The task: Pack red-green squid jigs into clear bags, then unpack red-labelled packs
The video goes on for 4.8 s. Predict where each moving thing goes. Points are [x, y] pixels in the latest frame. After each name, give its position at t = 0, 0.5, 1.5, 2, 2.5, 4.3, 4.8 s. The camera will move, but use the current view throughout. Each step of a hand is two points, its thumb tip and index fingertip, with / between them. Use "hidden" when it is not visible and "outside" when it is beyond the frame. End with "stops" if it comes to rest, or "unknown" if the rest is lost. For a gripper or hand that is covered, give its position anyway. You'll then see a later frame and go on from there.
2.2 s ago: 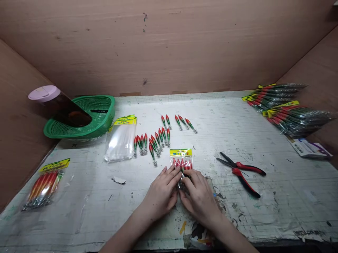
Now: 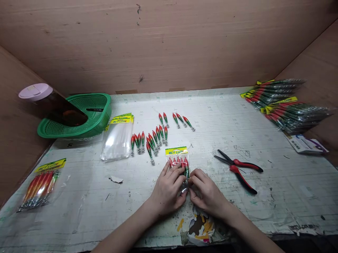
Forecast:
clear bag of red-green squid jigs: [178, 166] [177, 165] [188, 163] [184, 172] [182, 174] [292, 115] [286, 111]
left hand: [184, 190]/[188, 180] [184, 188]/[189, 171] [175, 145]/[175, 148] [172, 194]/[179, 198] [172, 198]/[174, 202] unknown
right hand: [194, 188]/[190, 189] [193, 187]/[190, 187] [209, 148]/[206, 149] [211, 199]/[202, 199] [200, 197]/[197, 202] [318, 107]/[307, 118] [283, 97]/[296, 100]

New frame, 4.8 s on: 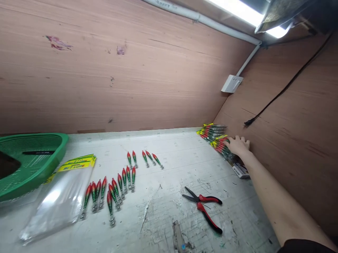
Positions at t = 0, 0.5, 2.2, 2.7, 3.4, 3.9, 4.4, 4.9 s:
clear bag of red-green squid jigs: [224, 145] hidden hidden [205, 153] stops
clear bag with yellow header: [59, 199] [73, 191] [58, 208] [109, 228] [109, 234] [100, 245] [110, 241] [100, 252]
red-green squid jig: [157, 160] [157, 160] hidden outside [96, 250] outside outside outside
right hand: [219, 137]/[226, 138] [186, 195]/[186, 184] unknown

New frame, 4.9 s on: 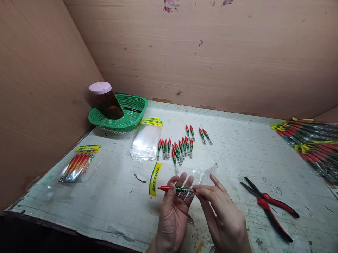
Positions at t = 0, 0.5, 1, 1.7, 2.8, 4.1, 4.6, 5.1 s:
clear bag with yellow header: [177, 184] [160, 179] [165, 178] [176, 181] [179, 190] [181, 191] [176, 194] [182, 192]
red-green squid jig: [174, 189] [155, 183] [160, 182] [175, 190] [172, 189] [177, 197] [171, 197] [177, 196]
red-green squid jig: [191, 146] [191, 146] [212, 158] [180, 175] [176, 187] [181, 194] [175, 193] [181, 193]
red-green squid jig: [187, 145] [187, 145] [187, 145] hidden [206, 201] [185, 190] [178, 189] [184, 189]
red-green squid jig: [207, 136] [207, 136] [207, 136] [207, 136] [207, 136] [207, 136] [215, 139] [203, 202]
left hand: [173, 184]/[175, 179] [151, 177]/[158, 169] [156, 173]/[163, 167] [172, 177]/[181, 174] [171, 175]/[175, 169] [177, 180]/[182, 175] [173, 181]/[175, 175] [180, 181]/[182, 175]
right hand: [203, 200]/[194, 197] [193, 157]/[190, 154] [226, 173]/[224, 168] [218, 203]/[198, 197] [221, 221]/[212, 210] [214, 200]/[224, 208] [218, 147]/[215, 147] [234, 241]/[214, 227]

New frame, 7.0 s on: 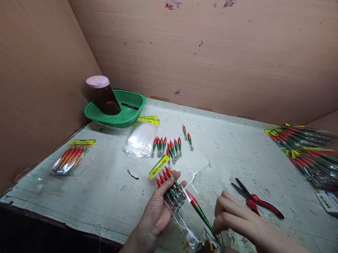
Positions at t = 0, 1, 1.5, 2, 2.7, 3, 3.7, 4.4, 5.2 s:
clear bag with yellow header: [170, 188] [188, 188] [187, 188] [185, 188] [189, 187] [189, 186] [189, 186] [188, 187] [193, 186]
red-green squid jig: [165, 193] [182, 188] [180, 189] [178, 188] [181, 187] [181, 187] [181, 186] [180, 187] [184, 188]
red-green squid jig: [168, 189] [185, 188] [184, 189] [182, 188] [185, 187] [185, 187] [185, 187] [184, 187] [189, 189]
red-green squid jig: [172, 186] [189, 188] [188, 189] [186, 188] [189, 187] [189, 187] [189, 187] [188, 188] [194, 191]
red-green squid jig: [176, 183] [194, 187] [194, 189] [192, 188] [196, 187] [196, 186] [197, 186] [195, 187] [206, 194]
red-green squid jig: hidden [197, 187] [197, 189] [195, 188] [198, 188] [198, 188] [198, 187] [197, 187] [206, 194]
left hand: [174, 179]/[173, 173] [195, 210]/[184, 190] [187, 216]/[175, 192] [175, 211]/[170, 186] [177, 215]/[183, 220] [179, 216]/[184, 218] [177, 210]/[183, 217] [177, 199]/[179, 207] [196, 199]/[183, 192]

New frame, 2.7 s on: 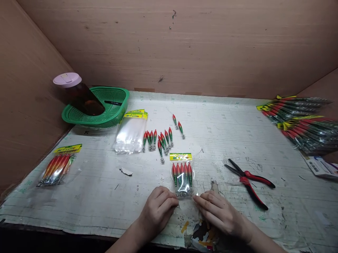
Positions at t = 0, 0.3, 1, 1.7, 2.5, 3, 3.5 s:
clear bag with yellow header: [182, 175] [183, 175] [183, 175] [182, 175] [187, 174] outside hidden
red-green squid jig: [186, 175] [187, 175] [187, 174] [186, 175] [192, 179] hidden hidden
red-green squid jig: [190, 175] [190, 175] [190, 175] [190, 174] [197, 180] hidden hidden
left hand: [173, 203]/[179, 207] [175, 204]/[181, 205] [172, 199]/[179, 204] [173, 189]/[176, 195] [189, 186]/[178, 181] unknown
right hand: [206, 210]/[198, 213] [206, 210]/[198, 209] [204, 201]/[198, 205] [198, 185]/[199, 193] [193, 188]/[198, 187] outside [276, 122]/[283, 117]

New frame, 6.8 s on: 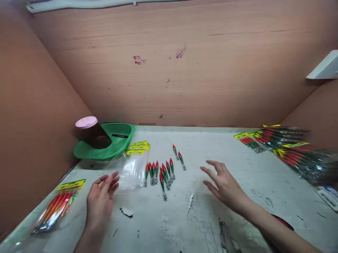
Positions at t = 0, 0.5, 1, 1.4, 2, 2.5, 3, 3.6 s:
clear bag with yellow header: [129, 169] [131, 204] [135, 207] [136, 216] [154, 213] [154, 213] [156, 212] [157, 210]
red-green squid jig: [162, 183] [160, 186] [156, 208] [151, 243] [150, 230] [152, 224] [157, 219] [155, 209]
left hand: [111, 179]/[108, 178] [130, 212]/[129, 208] [136, 210]/[142, 208] [138, 215]/[145, 213] [143, 215]/[156, 201] [148, 213]/[160, 211] [146, 210]/[162, 207] [156, 224]/[162, 203]
right hand: [207, 177]/[203, 168] [167, 199]/[162, 201] unknown

